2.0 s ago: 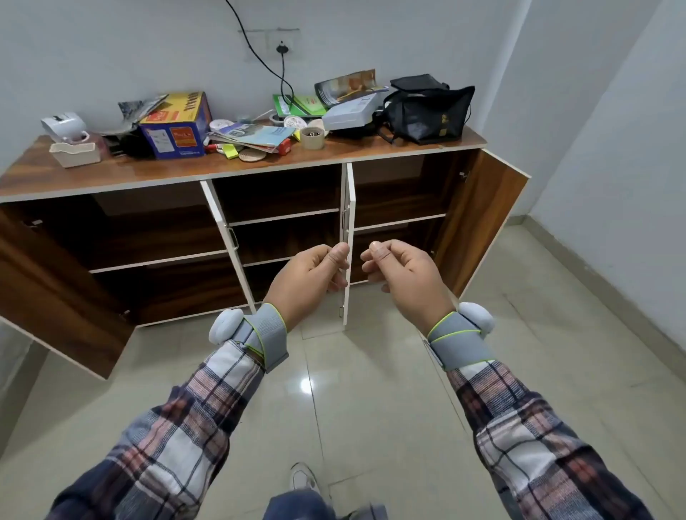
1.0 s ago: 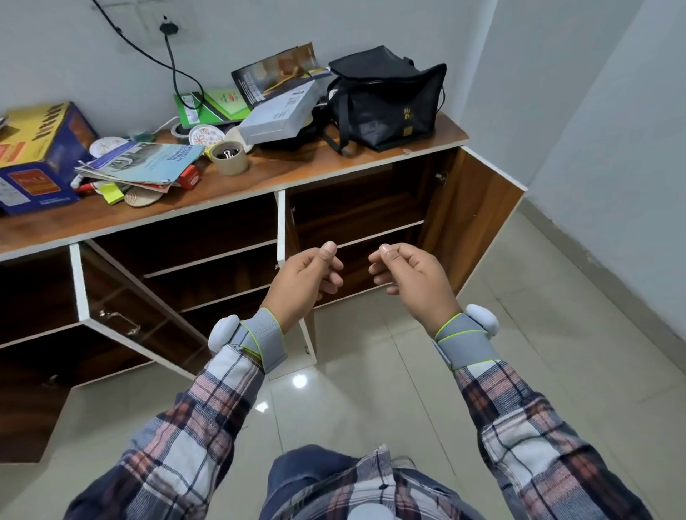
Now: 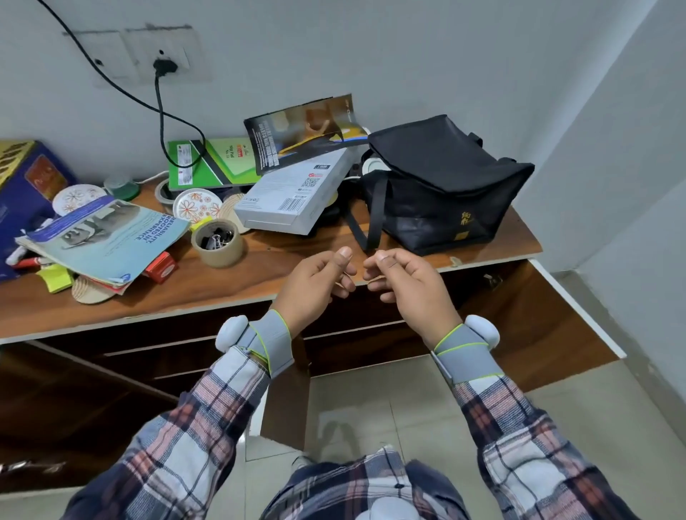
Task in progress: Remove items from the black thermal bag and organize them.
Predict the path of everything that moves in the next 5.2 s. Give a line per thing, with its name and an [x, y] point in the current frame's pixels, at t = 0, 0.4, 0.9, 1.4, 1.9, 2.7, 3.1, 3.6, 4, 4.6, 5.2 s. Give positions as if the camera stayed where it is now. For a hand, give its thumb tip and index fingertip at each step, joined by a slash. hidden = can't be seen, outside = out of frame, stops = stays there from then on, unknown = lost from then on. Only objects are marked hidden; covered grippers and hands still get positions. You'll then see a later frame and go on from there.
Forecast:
black thermal bag: [445, 188] [445, 188] [445, 188] [445, 188] [445, 188] [445, 188] [445, 188] [445, 188] [445, 188] [445, 168] [457, 180]
left hand: [346, 248]/[354, 275] [352, 204]/[360, 228] [313, 215]/[329, 235] [254, 229]/[273, 251] [172, 233]/[201, 253] [310, 181]/[323, 200] [270, 207]/[287, 228] [222, 227]/[245, 245] [333, 164]/[351, 181] [413, 150]/[402, 147] [466, 151]/[459, 138]
right hand: [380, 252]/[364, 265] [387, 201]/[377, 213] [344, 213]/[340, 225] [289, 220]/[288, 232] [206, 223]/[198, 239] [332, 184]/[324, 193] [294, 208]/[289, 218] [249, 222]/[244, 234] [346, 161]/[343, 168] [428, 181]/[431, 157] [559, 73]/[565, 54]

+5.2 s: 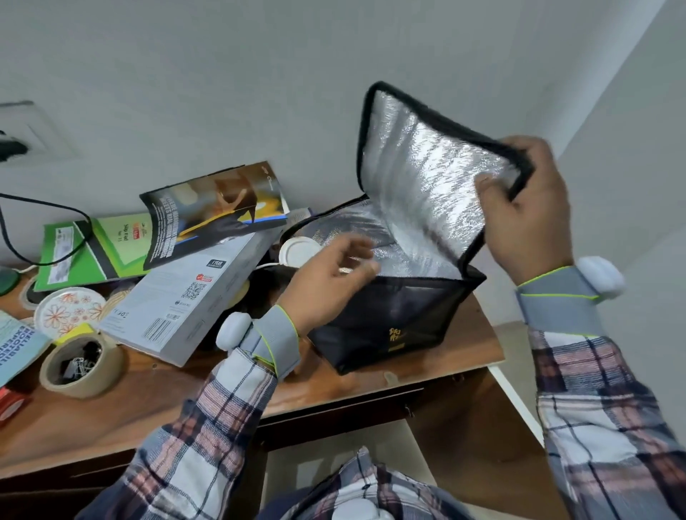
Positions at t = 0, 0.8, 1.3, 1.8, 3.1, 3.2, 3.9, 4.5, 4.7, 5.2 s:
black thermal bag: [391, 273] [387, 266] [386, 254] [374, 260] [370, 266] stops
round white lid: [300, 253] [300, 253] [300, 253] [300, 253] [294, 241] [318, 242] [325, 275] [300, 233] [272, 223] [157, 249]
white rectangular adapter with cable: hidden hidden hidden [335, 275] [336, 281] [341, 283] [345, 294] [329, 254] [307, 242] [211, 262]
left hand: [377, 266]/[372, 243] [421, 314]/[427, 237] [459, 306]/[467, 216] [424, 314]/[431, 280] [323, 283]/[328, 242] [321, 289]/[328, 240] [310, 287]/[327, 259] [292, 240]/[308, 217] [262, 236]/[276, 204] [161, 269]/[165, 230]
right hand: [488, 174]/[497, 146] [498, 226]/[511, 212] [486, 259]/[509, 225] [444, 275]/[462, 245] [350, 294]/[344, 288] [347, 292]/[344, 279] [338, 307]/[344, 276] [312, 269]/[324, 230] [290, 259]/[292, 214] [197, 280]/[182, 232]

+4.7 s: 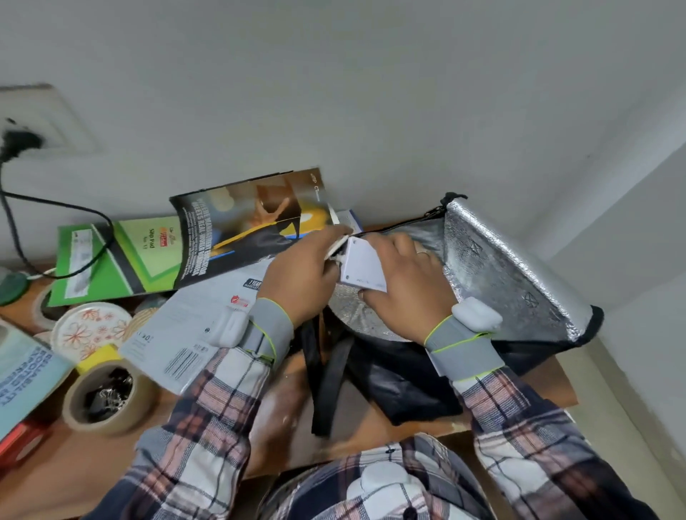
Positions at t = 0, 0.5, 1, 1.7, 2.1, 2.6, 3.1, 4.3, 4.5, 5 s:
black thermal bag: [461, 322] [461, 322] [461, 322] [461, 322] [461, 322] [461, 322] [461, 322] [483, 297] [474, 293] [485, 292]
round white lid: [336, 248] [202, 281] [172, 348] [228, 387] [227, 400] [218, 411] [209, 422] stops
white rectangular adapter with cable: [366, 266] [257, 288] [233, 361] [276, 381] [275, 384] [308, 370] stops
left hand: [325, 263]/[341, 226] [212, 303]/[217, 256] [185, 389]/[196, 324] [256, 416]/[229, 353] [261, 428]/[221, 358] [255, 343]/[236, 300] [289, 307]/[279, 263] [382, 263]/[366, 254] [385, 251]/[366, 229] [388, 218]/[387, 212]
right hand: [357, 291]/[359, 238] [256, 318]/[238, 259] [228, 399]/[212, 338] [287, 395]/[259, 352] [277, 404]/[254, 356] [254, 336]/[246, 311] [305, 315]/[304, 284] [402, 257]/[407, 269] [403, 282]/[410, 287] [397, 298]/[403, 286]

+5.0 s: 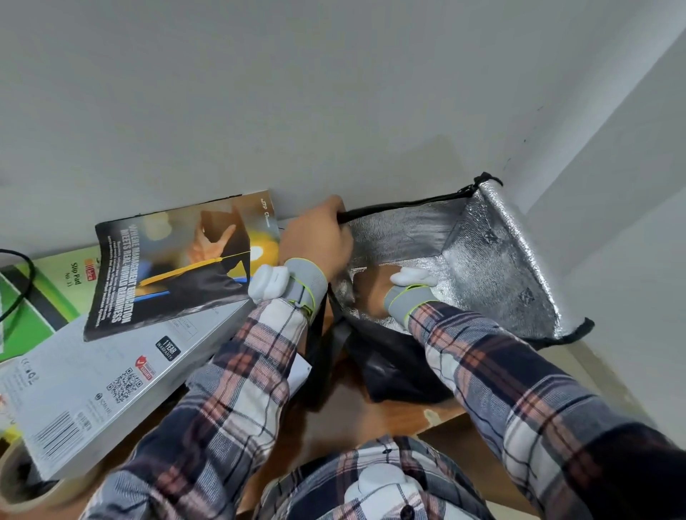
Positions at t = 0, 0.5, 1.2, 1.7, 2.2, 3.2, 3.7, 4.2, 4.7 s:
black thermal bag: [445, 284] [440, 291] [468, 321] [450, 303] [449, 299] [433, 293] stops
dark glossy magazine: [182, 261] [182, 261] [182, 261] [182, 261] [182, 261] [182, 261] [182, 256] [196, 259] [217, 235]
left hand: [340, 224]/[339, 217] [319, 243]/[306, 247] [380, 383]/[358, 392] [397, 395]/[370, 396] [380, 399]/[363, 397] [257, 341]/[240, 333] [224, 312]/[206, 277] [148, 271]/[97, 242] [150, 238]/[121, 200]
right hand: [362, 301]/[366, 288] [354, 275]/[362, 285] [358, 350]/[390, 348] [355, 341]/[370, 338] [368, 359]/[380, 350] [255, 332]/[250, 314] [234, 305]/[235, 274] [245, 285]/[260, 263] [225, 291]/[243, 252]

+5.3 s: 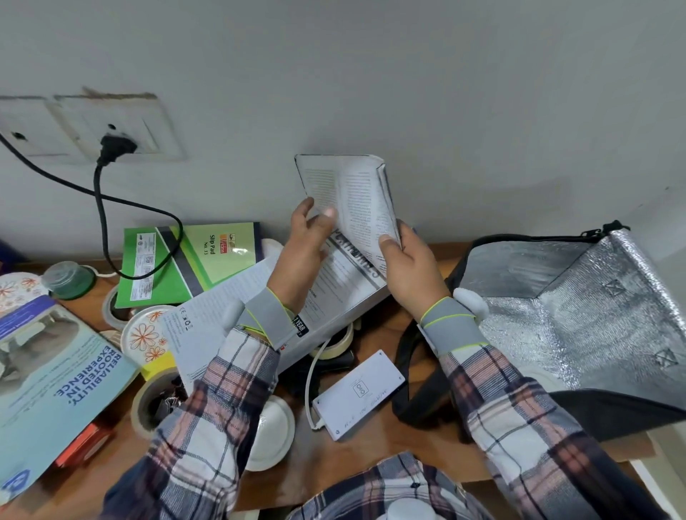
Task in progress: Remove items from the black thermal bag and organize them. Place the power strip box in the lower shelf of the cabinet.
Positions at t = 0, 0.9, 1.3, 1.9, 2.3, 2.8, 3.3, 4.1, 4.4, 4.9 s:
dark glossy magazine: [352, 209] [381, 210] [409, 262] [410, 276] stops
white power strip box: [273, 306] [273, 306] [273, 306] [287, 311] [238, 329] [222, 344] [268, 378] hidden hidden [256, 473]
left hand: [335, 212]/[316, 200] [399, 225]/[375, 210] [411, 257]/[406, 222] [313, 315]/[284, 260] [225, 318]/[185, 294] [201, 308]/[168, 314] [205, 300]/[144, 292] outside/[294, 462] [342, 502]/[289, 436] [250, 373]/[189, 336]
right hand: [384, 236]/[373, 226] [374, 258]/[408, 214] [397, 269]/[409, 228] [330, 293]/[333, 266] [281, 337]/[282, 339] [285, 353]/[290, 334] [293, 345]/[300, 317] [304, 359]/[289, 346] [298, 374]/[293, 370] [314, 361]/[299, 348]

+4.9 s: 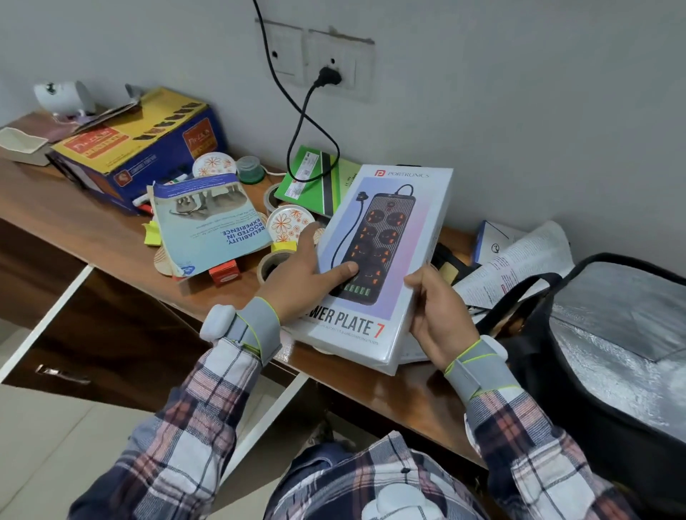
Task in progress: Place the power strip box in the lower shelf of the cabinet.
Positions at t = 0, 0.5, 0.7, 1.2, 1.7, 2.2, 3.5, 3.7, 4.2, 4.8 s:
white power strip box: [375, 257] [351, 254] [326, 254] [287, 261] [380, 253] [376, 270] [325, 326] [353, 299] [376, 264] [358, 273]
left hand: [355, 262]/[322, 222] [329, 247]/[313, 236] [303, 246]/[287, 239] [266, 256]/[247, 251] [359, 246]/[337, 233] [349, 267]/[323, 251] [304, 334]/[276, 321] [332, 302]/[305, 282] [356, 257]/[333, 244] [335, 277]/[307, 254]
right hand: [403, 281]/[393, 270] [381, 271]/[386, 249] [352, 271]/[366, 246] [322, 277]/[330, 250] [414, 275]/[413, 254] [408, 292]/[401, 272] [370, 344]/[364, 317] [396, 321]/[386, 300] [408, 285]/[405, 270] [388, 296]/[387, 279]

